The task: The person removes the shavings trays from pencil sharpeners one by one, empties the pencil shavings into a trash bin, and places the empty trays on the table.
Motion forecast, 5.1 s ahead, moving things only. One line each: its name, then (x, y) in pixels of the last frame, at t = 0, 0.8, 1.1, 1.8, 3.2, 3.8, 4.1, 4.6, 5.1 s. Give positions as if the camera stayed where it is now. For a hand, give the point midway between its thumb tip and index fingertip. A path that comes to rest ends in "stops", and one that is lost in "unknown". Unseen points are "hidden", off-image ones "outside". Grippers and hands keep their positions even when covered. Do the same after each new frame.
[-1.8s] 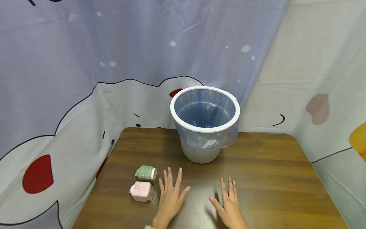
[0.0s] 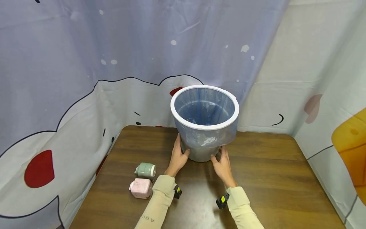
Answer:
white trash bin with blue liner: (204, 123) (204, 124) (204, 125) (204, 128) (204, 139) (205, 142) (204, 144) stops
left hand: (181, 140) (183, 142) (182, 142) (182, 149) (181, 163) (181, 168) (180, 169) stops
right hand: (215, 147) (212, 147) (212, 149) (211, 154) (209, 169) (209, 175) (209, 178) (210, 181) (214, 180)

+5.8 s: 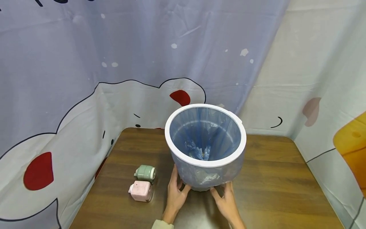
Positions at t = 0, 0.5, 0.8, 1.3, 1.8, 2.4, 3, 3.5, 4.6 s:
left hand: (182, 171) (180, 173) (172, 174) (152, 177) (142, 181) (141, 184) stops
right hand: (214, 178) (226, 172) (239, 157) (246, 135) (246, 140) (226, 175) (199, 191) (174, 201) (153, 195)

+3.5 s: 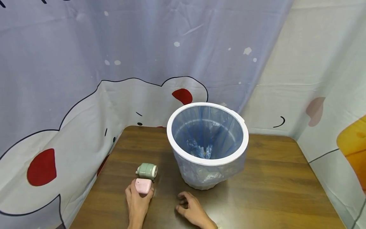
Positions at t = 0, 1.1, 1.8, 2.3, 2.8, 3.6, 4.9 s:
right hand: (175, 200) (154, 193) (150, 191) stops

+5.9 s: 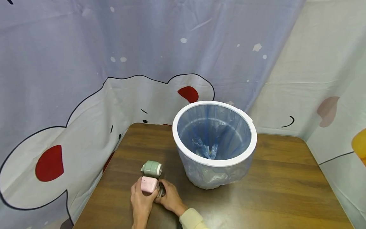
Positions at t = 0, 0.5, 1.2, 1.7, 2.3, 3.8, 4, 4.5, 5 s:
clear shavings tray: (161, 191) (162, 191) (163, 192) (164, 192) (165, 193) (174, 198) (176, 199) (181, 200) (185, 203)
right hand: (155, 189) (156, 189) (159, 189) (162, 190) (164, 190) (175, 195) (177, 196) (182, 197) (187, 198)

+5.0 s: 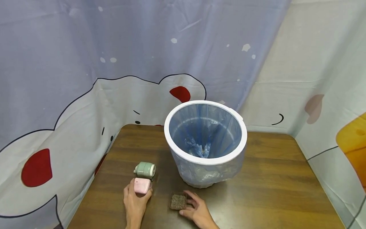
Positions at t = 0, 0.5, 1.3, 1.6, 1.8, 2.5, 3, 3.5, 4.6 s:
clear shavings tray: (179, 202) (184, 204) (195, 204) (199, 203) (200, 202) (205, 201) (208, 201) (210, 201) (213, 202)
left hand: (142, 183) (142, 183) (142, 183) (142, 183) (142, 183) (142, 180) (137, 170) (147, 156) (162, 134)
right hand: (181, 198) (187, 201) (197, 200) (201, 199) (203, 199) (208, 198) (210, 198) (212, 198) (215, 200)

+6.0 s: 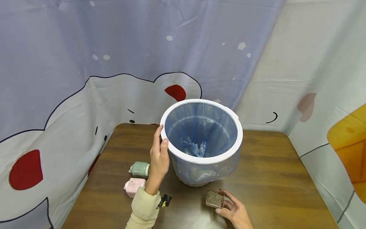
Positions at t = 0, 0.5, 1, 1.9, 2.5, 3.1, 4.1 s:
clear shavings tray: (215, 199) (220, 199) (223, 200) (231, 196) (235, 191) (237, 188) (242, 183)
right hand: (218, 197) (222, 197) (225, 199) (234, 195) (237, 192) (239, 190) (244, 184)

